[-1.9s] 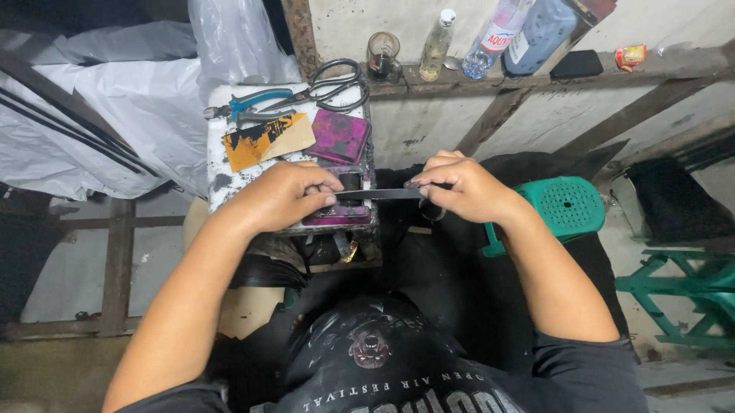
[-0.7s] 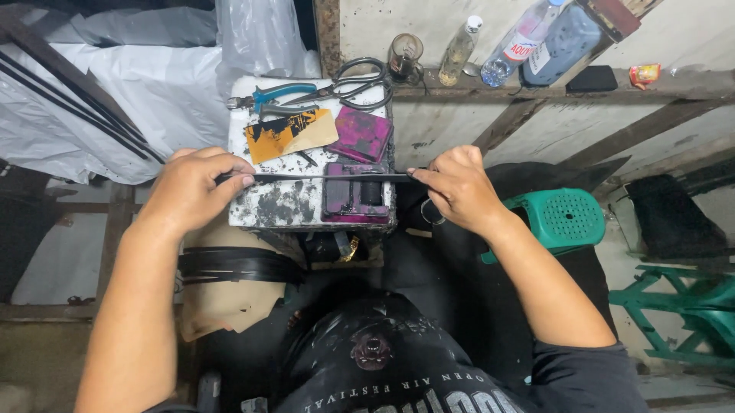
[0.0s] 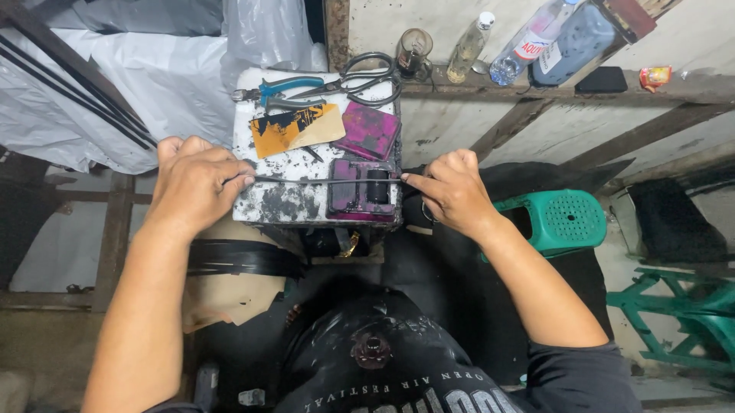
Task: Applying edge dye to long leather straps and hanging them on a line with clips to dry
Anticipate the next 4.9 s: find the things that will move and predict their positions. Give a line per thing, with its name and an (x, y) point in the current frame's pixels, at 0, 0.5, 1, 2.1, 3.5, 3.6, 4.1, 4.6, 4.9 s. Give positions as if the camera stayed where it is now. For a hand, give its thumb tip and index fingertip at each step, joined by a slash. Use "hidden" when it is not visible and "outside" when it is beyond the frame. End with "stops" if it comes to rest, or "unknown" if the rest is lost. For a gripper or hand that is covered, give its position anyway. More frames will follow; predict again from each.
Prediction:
black leather strap: (339, 181) (351, 180) (368, 181) (413, 180) (450, 187) (453, 187) (480, 194) (510, 193) (529, 170)
left hand: (248, 180)/(250, 176) (263, 180)/(266, 177) (281, 181)/(284, 177) (325, 178)/(328, 176) (358, 182)/(360, 182) (364, 180)/(365, 182) (388, 187)/(390, 184) (415, 182)/(402, 193) (426, 191)/(426, 193)
right hand: (417, 186)/(409, 180) (433, 182)/(425, 178) (448, 182)/(441, 178) (487, 183)/(479, 181) (527, 194)/(517, 196) (532, 196)/(522, 197) (559, 203)/(548, 203) (594, 207)/(579, 202) (590, 209)/(586, 205)

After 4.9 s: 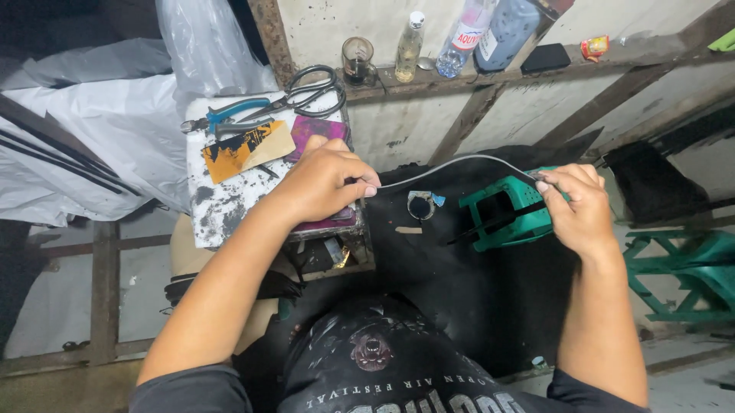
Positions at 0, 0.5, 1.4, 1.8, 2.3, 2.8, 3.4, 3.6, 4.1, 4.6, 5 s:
black leather strap: (473, 156) (456, 137) (415, 173) (432, 159) (443, 188) (475, 198) (501, 174) (500, 173) (503, 132) (502, 148) (502, 153)
left hand: (375, 192)/(376, 194) (349, 178)/(350, 181) (323, 178)/(325, 177) (345, 184)/(345, 181) (354, 191)/(348, 198) (442, 169)/(431, 175) (485, 136)/(472, 147) (480, 141)/(468, 148) (440, 125)/(447, 114) (461, 131)/(477, 122) (502, 151)/(506, 149)
right hand: (542, 184)/(538, 181) (524, 167)/(521, 162) (478, 168)/(476, 165) (496, 173)/(493, 169) (502, 216)/(499, 217) (493, 222)/(491, 224) (509, 199)/(502, 200) (504, 184)/(499, 183) (505, 151)/(509, 148) (499, 155)/(500, 161) (495, 159)/(487, 159)

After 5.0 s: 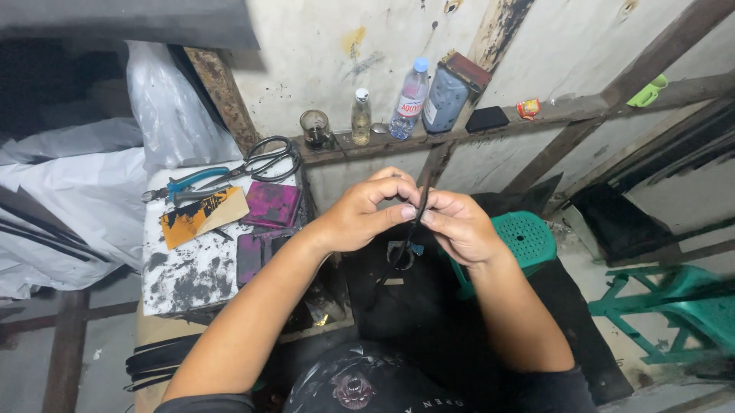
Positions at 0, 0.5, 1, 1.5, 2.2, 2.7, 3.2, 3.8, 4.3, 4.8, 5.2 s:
black leather strap: (420, 209) (405, 195) (399, 191) (396, 201) (355, 231) (333, 240) (351, 226) (355, 218) (366, 216) (370, 230) (349, 240)
left hand: (415, 208)/(422, 205) (401, 183)/(403, 182) (391, 179)/(394, 181) (390, 188)/(391, 187) (348, 214)/(351, 222) (320, 234)/(324, 241) (343, 222)/(350, 227) (342, 209)/(348, 209) (349, 201)/(355, 199) (246, 183)/(287, 186) (262, 199)/(274, 205)
right hand: (419, 214)/(411, 215) (431, 208)/(427, 199) (422, 224)/(430, 219) (422, 230)/(431, 227) (377, 221)/(377, 211) (310, 236)/(308, 227) (350, 231)/(345, 228) (412, 225)/(384, 213) (389, 240)/(387, 238) (416, 236)/(418, 239) (413, 235)/(406, 239)

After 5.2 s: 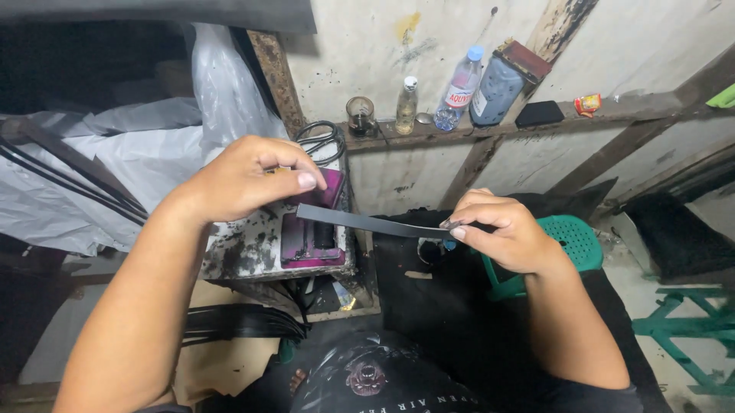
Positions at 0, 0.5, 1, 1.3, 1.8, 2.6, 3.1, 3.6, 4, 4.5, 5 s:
black leather strap: (390, 227) (392, 231) (389, 220) (383, 216) (363, 216) (313, 230) (311, 232) (346, 229) (381, 228) (431, 234) (478, 251)
left hand: (314, 180)/(323, 187) (311, 223)/(309, 229) (308, 202)/(300, 208) (297, 194)/(292, 197) (274, 209)/(273, 209) (249, 235)/(242, 238) (252, 237)/(241, 242) (284, 230)/(275, 236) (318, 227)/(308, 233) (369, 236)/(357, 237) (408, 244)/(398, 248)
right hand: (455, 228)/(448, 231) (440, 226)/(437, 231) (430, 221)/(422, 222) (422, 223)/(418, 223) (405, 216)/(397, 213) (367, 224)/(355, 224) (364, 229)/(351, 226) (396, 226)/(385, 227) (429, 227)/(417, 226) (476, 233)/(468, 231) (526, 248)/(518, 253)

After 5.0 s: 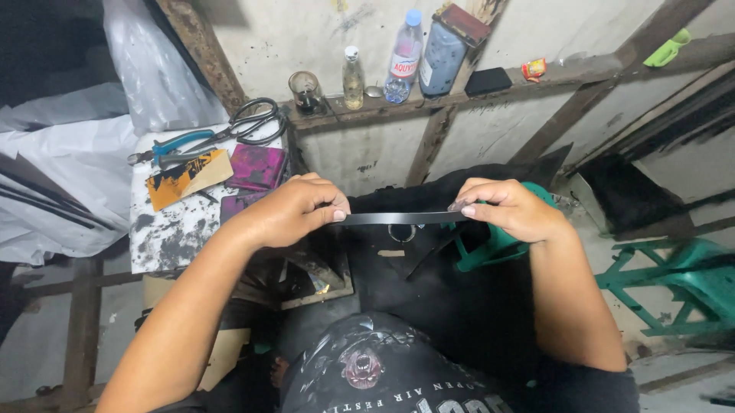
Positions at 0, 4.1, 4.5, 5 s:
black leather strap: (416, 217) outside outside outside
right hand: (464, 210)/(457, 215) outside outside outside

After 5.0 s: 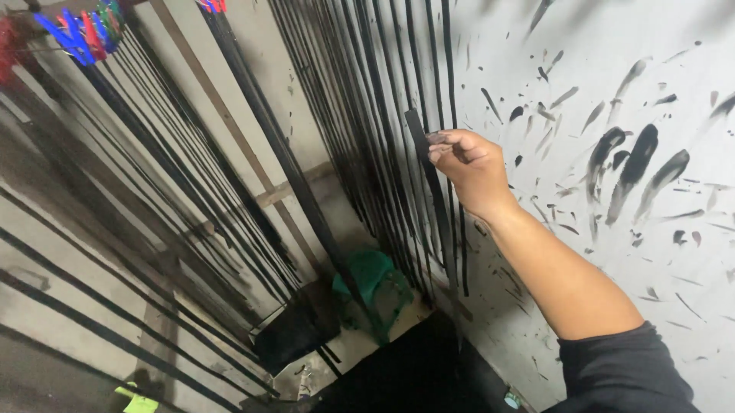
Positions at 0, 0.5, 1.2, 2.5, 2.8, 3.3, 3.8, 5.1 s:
black leather strap: (443, 224) (469, 163) (464, 118) (454, 90) (459, 83) (441, 88) (426, 96) (411, 113)
right hand: (433, 153)/(435, 141) (464, 97)/(466, 80) (456, 56)/(457, 41) (438, 12)/(448, 6) outside outside (429, 22)/(412, 11) (431, 113)/(418, 113)

